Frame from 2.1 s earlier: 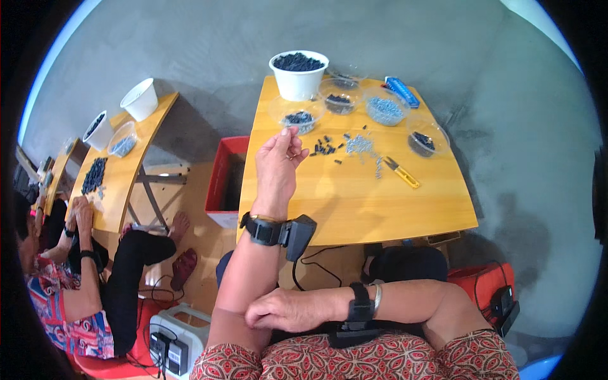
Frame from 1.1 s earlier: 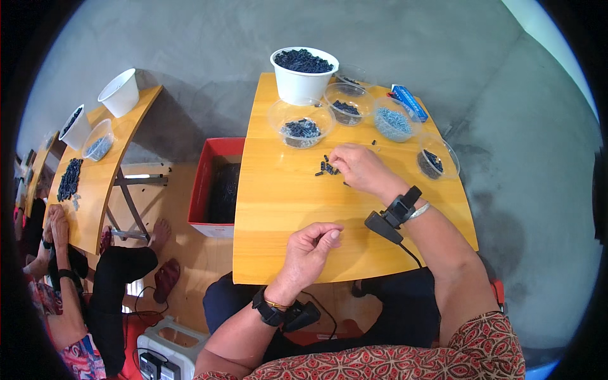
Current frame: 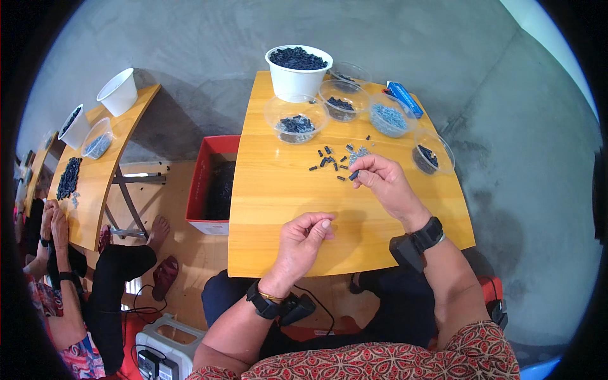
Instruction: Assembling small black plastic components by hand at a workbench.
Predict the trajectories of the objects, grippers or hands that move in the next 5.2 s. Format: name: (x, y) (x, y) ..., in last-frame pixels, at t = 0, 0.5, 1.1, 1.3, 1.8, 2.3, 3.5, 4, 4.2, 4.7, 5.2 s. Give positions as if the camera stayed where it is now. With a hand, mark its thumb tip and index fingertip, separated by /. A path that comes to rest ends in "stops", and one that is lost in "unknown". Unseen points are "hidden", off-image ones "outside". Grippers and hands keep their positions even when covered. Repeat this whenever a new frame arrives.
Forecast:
black plastic sleeve: (353, 176) (348, 193) (348, 171) (348, 171) (348, 171) (348, 171) hidden hidden hidden hidden hidden
left hand: (327, 221)/(334, 217) (325, 218)/(331, 211) (309, 219)/(309, 208) (305, 216)/(294, 197) (310, 218)/(299, 198) (318, 218)/(316, 204) (314, 222)/(314, 205) (285, 204)/(271, 185) (278, 202)/(267, 189) (280, 206)/(269, 190) (282, 208)/(275, 191)
right hand: (358, 175)/(351, 170) (355, 193)/(349, 186) (354, 177)/(350, 174) (380, 143)/(378, 141) (369, 140)/(366, 136) (350, 169)/(350, 167) (328, 148)/(328, 140) (345, 154)/(340, 150) (356, 151)/(352, 146) (288, 160)/(282, 151) (291, 187)/(299, 151)

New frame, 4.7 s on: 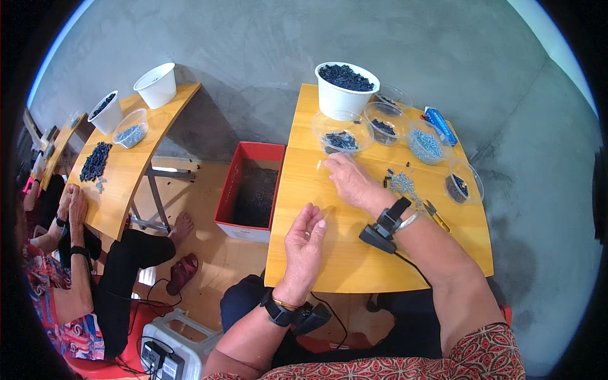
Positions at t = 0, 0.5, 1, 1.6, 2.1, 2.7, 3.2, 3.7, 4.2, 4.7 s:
black plastic sleeve: hidden hidden hidden hidden hidden (360, 213) (359, 225) (357, 239) (353, 235) (360, 237)
left hand: (322, 222)/(311, 205) (323, 224)/(317, 207) (328, 227)/(316, 205) (313, 222)/(304, 205) (334, 229)/(331, 214) (339, 234)/(342, 223) (360, 251)/(362, 250) (354, 240)/(358, 240) (350, 237)/(354, 232) (355, 237)/(364, 232)
right hand: (331, 178)/(326, 168) (331, 204)/(342, 170) (348, 192)/(358, 161) (333, 210)/(332, 206) (392, 189)/(391, 189) (368, 219)/(369, 214) (371, 259)/(368, 252) (409, 201)/(409, 201) (398, 197)/(399, 196) (395, 225)/(397, 221)

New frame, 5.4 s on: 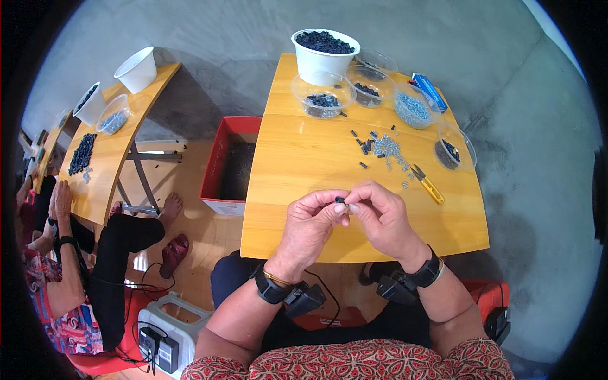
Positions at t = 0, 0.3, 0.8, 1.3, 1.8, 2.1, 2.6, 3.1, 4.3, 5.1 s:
right hand: (354, 205)/(353, 202) (362, 199)/(358, 196) (356, 201)/(354, 199) (360, 201)/(356, 201) (364, 198)/(362, 194) (364, 201)/(362, 197) (362, 208)/(360, 205) (360, 206)/(358, 205) (361, 204)/(360, 202) (344, 230)/(348, 191)

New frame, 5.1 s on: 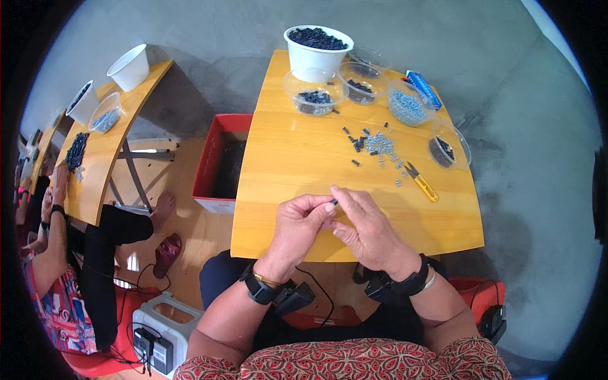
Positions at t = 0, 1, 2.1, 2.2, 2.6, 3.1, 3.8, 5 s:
black plastic sleeve: (334, 202) (324, 195) (325, 194) (324, 194) (329, 198) (331, 201) (334, 203) (336, 204)
small black plastic plug: (356, 162) (357, 163) (329, 202) (329, 202) (340, 199) (343, 198) (343, 202) (342, 204)
left hand: (330, 205)/(336, 199) (317, 196)/(324, 193) (323, 197)/(326, 190) (323, 197)/(326, 190) (326, 202)/(330, 194) (328, 205)/(333, 196) (331, 207)/(336, 199) (332, 208)/(338, 202)
right hand: (335, 229)/(339, 189) (363, 166)/(364, 162) (336, 205)/(335, 198) (335, 204)/(335, 198) (347, 200)/(347, 197) (350, 199)/(354, 197) (349, 201)/(351, 199) (350, 204)/(351, 201)

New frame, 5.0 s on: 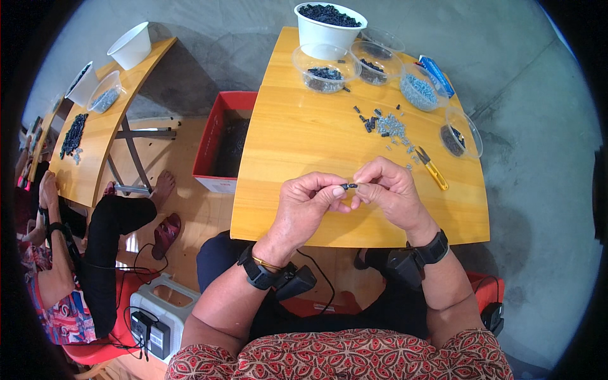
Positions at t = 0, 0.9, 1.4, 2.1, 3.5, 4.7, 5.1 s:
left hand: (340, 190)/(347, 184) (343, 193)/(350, 189) (336, 184)/(346, 182) (336, 184)/(345, 181) (349, 208)/(349, 207) (352, 204)/(349, 204) (355, 205)/(350, 207)
right hand: (360, 187)/(361, 184) (354, 193)/(355, 195) (352, 188)/(352, 186) (352, 196)/(351, 190) (351, 170)/(345, 168) (361, 157)/(356, 151) (356, 165)/(351, 161)

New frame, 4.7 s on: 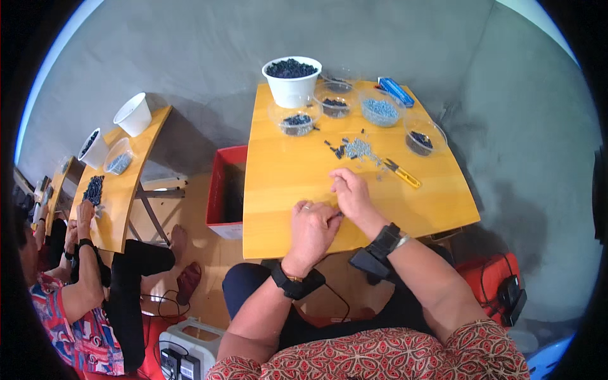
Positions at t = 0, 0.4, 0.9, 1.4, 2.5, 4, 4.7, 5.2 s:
black plastic sleeve: hidden hidden hidden hidden (337, 197) (425, 128) hidden hidden
left hand: (337, 217)/(334, 218) (340, 218)/(336, 220) (340, 221)/(335, 225) (340, 220)/(336, 222) (332, 201)/(336, 198) (332, 208)/(335, 210) (318, 209)/(322, 209) (310, 214)/(314, 214)
right hand: (336, 178)/(332, 175) (336, 187)/(331, 184) (336, 194)/(333, 196) (335, 192)/(333, 193) (344, 194)/(342, 190) (425, 129)/(424, 126) (328, 137)/(322, 127) (320, 144)/(319, 128)

